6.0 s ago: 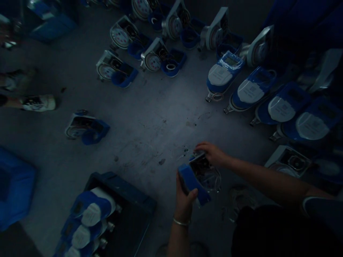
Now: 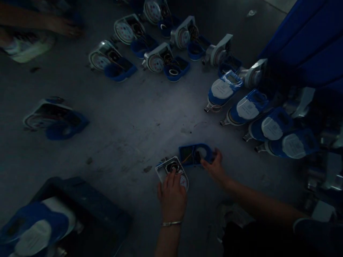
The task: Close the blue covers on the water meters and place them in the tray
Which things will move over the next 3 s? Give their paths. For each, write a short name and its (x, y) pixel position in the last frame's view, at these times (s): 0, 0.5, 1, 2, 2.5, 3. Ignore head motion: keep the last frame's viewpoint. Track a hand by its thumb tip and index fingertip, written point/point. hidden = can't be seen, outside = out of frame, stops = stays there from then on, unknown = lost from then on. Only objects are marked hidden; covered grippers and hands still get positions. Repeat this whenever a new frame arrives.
blue and white water meter: (173, 175) (169, 185) (167, 189) (167, 191) stops
left hand: (177, 188)/(179, 175) (173, 194)/(173, 188) (189, 192)/(189, 179) (200, 188)/(199, 186) (156, 200)/(157, 189) (156, 196)/(153, 190)
right hand: (204, 160)/(214, 149) (197, 157)/(194, 156) (198, 173)/(197, 175) (202, 189)/(201, 189) (196, 175)/(192, 165) unknown

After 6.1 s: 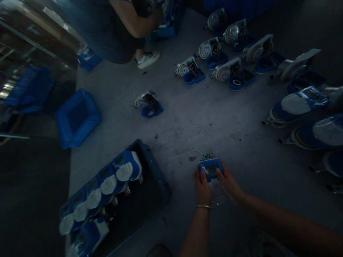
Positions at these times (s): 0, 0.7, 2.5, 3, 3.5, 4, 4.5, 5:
blue and white water meter: (212, 177) (209, 192) hidden hidden hidden hidden (116, 215) (116, 215)
blue and white water meter: (324, 133) (324, 133) (324, 133) (291, 129) (273, 128) (231, 183) (240, 180) (246, 177)
left hand: (201, 170)/(200, 165) (177, 214)/(183, 196) unknown

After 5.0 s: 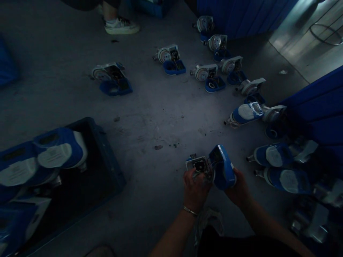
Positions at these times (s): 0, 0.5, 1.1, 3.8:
blue and white water meter: (204, 173) (200, 175) (199, 176) (177, 205)
left hand: (210, 183)/(205, 174) (189, 173)/(189, 173) (190, 165)/(184, 164) (158, 215)/(160, 194)

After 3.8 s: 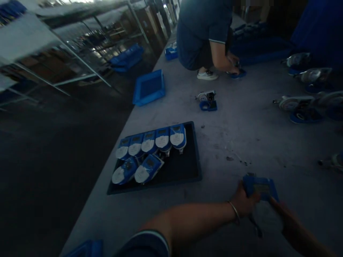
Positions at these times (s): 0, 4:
left hand: (261, 195)/(252, 184) (317, 163)/(308, 166)

